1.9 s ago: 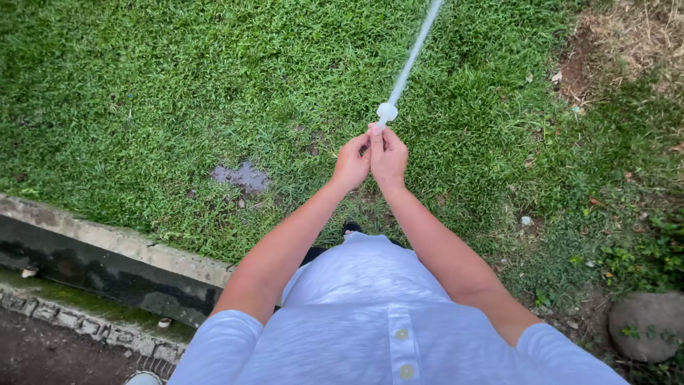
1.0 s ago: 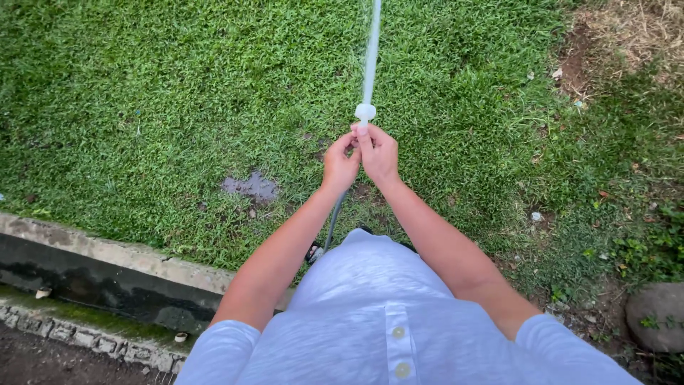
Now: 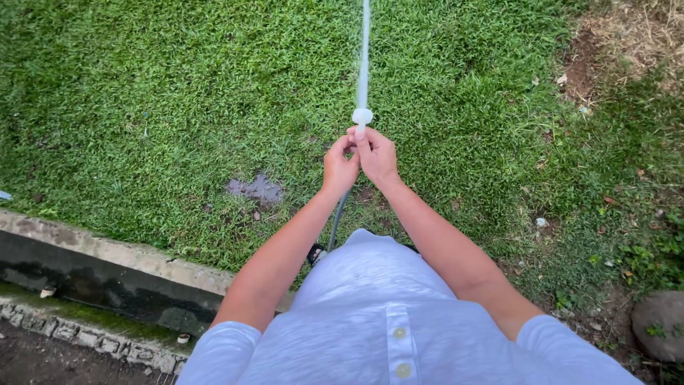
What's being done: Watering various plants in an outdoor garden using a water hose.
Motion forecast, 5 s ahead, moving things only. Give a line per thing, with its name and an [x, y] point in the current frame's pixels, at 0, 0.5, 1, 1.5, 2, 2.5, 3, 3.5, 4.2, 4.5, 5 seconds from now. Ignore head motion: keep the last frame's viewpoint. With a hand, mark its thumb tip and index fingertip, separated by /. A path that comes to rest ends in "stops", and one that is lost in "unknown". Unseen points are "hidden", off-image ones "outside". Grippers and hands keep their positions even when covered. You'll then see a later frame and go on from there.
gray garden hose with white spray nozzle: [361, 121] [383, 126] [392, 126] [386, 130] [403, 131] [404, 130] [403, 128] [410, 124] stops
left hand: [360, 149]/[358, 138] [380, 151]/[379, 142] [386, 153]/[386, 141] [381, 156]/[381, 145] [395, 157]/[396, 143] [393, 157]/[393, 142] [391, 155]/[391, 139] stops
right hand: [358, 132]/[349, 132] [378, 136]/[373, 133] [383, 139]/[381, 134] [379, 142]/[375, 137] [396, 142]/[391, 136] [397, 141]/[389, 133] [396, 139]/[388, 130] [398, 136]/[397, 123] stops

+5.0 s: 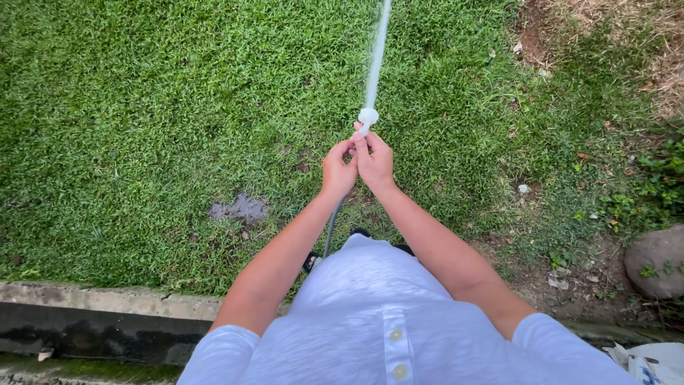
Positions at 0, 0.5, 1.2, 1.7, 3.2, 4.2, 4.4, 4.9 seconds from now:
gray garden hose with white spray nozzle: [367, 122] [375, 120] [403, 123] [397, 125] [378, 135] [383, 134] [384, 134] [391, 132]
left hand: [358, 152]/[356, 141] [366, 153]/[364, 141] [387, 151]/[388, 138] [383, 152]/[385, 140] [379, 150]/[378, 141] [383, 152]/[382, 144] stops
right hand: [357, 135]/[355, 124] [364, 133]/[362, 124] [390, 133]/[388, 128] [386, 134]/[387, 125] [370, 147]/[370, 137] [374, 147]/[376, 135] stops

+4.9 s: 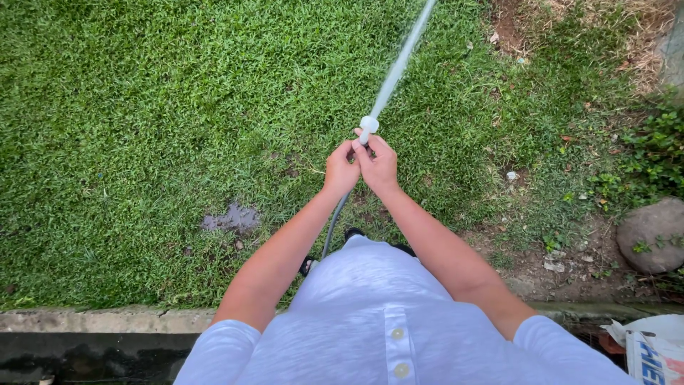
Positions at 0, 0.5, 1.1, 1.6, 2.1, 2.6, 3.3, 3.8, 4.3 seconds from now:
gray garden hose with white spray nozzle: [368, 129] [372, 125] [361, 127] [343, 128] [323, 132] [331, 130] [348, 126] [332, 125] [319, 125]
left hand: [362, 152]/[362, 147] [362, 155]/[365, 147] [356, 152]/[355, 145] [343, 151]/[341, 144] [325, 155]/[321, 147] [331, 153]/[327, 140] [343, 154]/[342, 143] [333, 153]/[328, 139] [325, 152]/[319, 139]
right hand: [355, 145]/[356, 131] [357, 142]/[360, 127] [350, 143]/[352, 127] [334, 145]/[334, 128] [315, 152]/[311, 134] [323, 148]/[321, 134] [336, 145]/[337, 132] [323, 145]/[329, 141] [313, 146]/[314, 140]

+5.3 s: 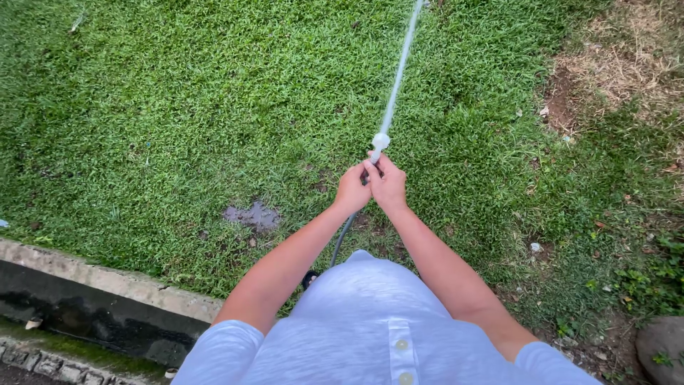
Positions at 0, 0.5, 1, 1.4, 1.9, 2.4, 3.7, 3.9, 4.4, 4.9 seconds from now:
gray garden hose with white spray nozzle: [379, 147] [371, 150] [373, 146] [373, 148] [366, 155] [370, 161] [386, 158] stops
right hand: [366, 163]/[369, 154] [361, 166]/[361, 158] [362, 163]/[362, 154] [361, 165]/[360, 157] [356, 170]/[357, 165] [362, 173]/[362, 165] [374, 169]/[375, 162] stops

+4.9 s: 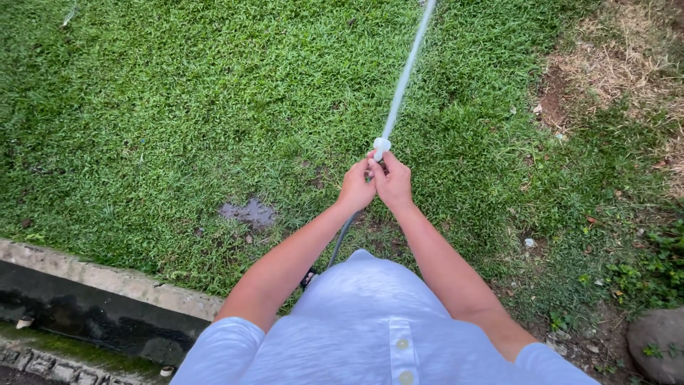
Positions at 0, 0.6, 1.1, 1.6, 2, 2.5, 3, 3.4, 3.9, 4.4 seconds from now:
gray garden hose with white spray nozzle: [381, 149] [370, 149] [371, 147] [372, 146] [375, 147] [380, 147] [385, 149] [387, 150] [406, 153] [409, 153]
left hand: [378, 172]/[376, 159] [370, 171]/[366, 161] [370, 169]/[366, 164] [369, 167]/[368, 156] [372, 168]/[370, 157] [377, 170]/[374, 158] [379, 170]/[378, 158] [382, 171]/[382, 163] [396, 175]/[397, 166] [397, 177]/[396, 170]
right hand: [372, 162]/[371, 154] [362, 163]/[362, 158] [363, 161]/[362, 154] [363, 161]/[364, 154] [365, 161]/[366, 156] [371, 162]/[371, 153] [374, 162]/[375, 154] [378, 163]/[379, 155] [392, 165]/[394, 157] [394, 165]/[398, 154]

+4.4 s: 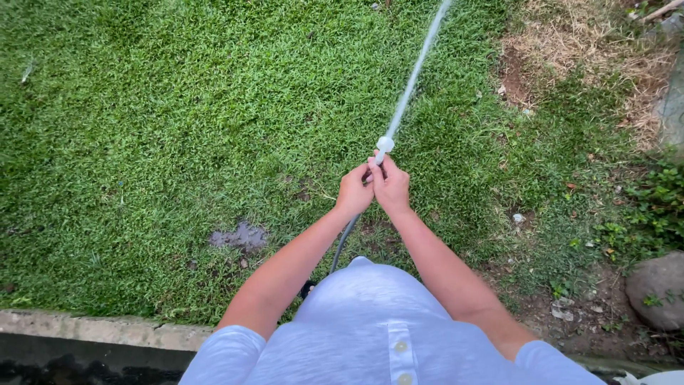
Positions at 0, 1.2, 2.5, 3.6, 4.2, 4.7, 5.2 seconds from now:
gray garden hose with white spray nozzle: [384, 150] [379, 159] [353, 160] [362, 166] [366, 175] [386, 161] [397, 157]
left hand: [377, 175]/[375, 168] [379, 178]/[375, 175] [355, 179]/[355, 178] [363, 184]/[364, 179] [365, 186]/[367, 178] [381, 170]/[385, 162] [389, 169]/[393, 159]
right hand: [371, 164]/[373, 153] [371, 171]/[372, 163] [347, 173]/[349, 163] [358, 178]/[361, 170] [363, 186]/[362, 173] [380, 170]/[382, 161] [387, 167]/[389, 156]

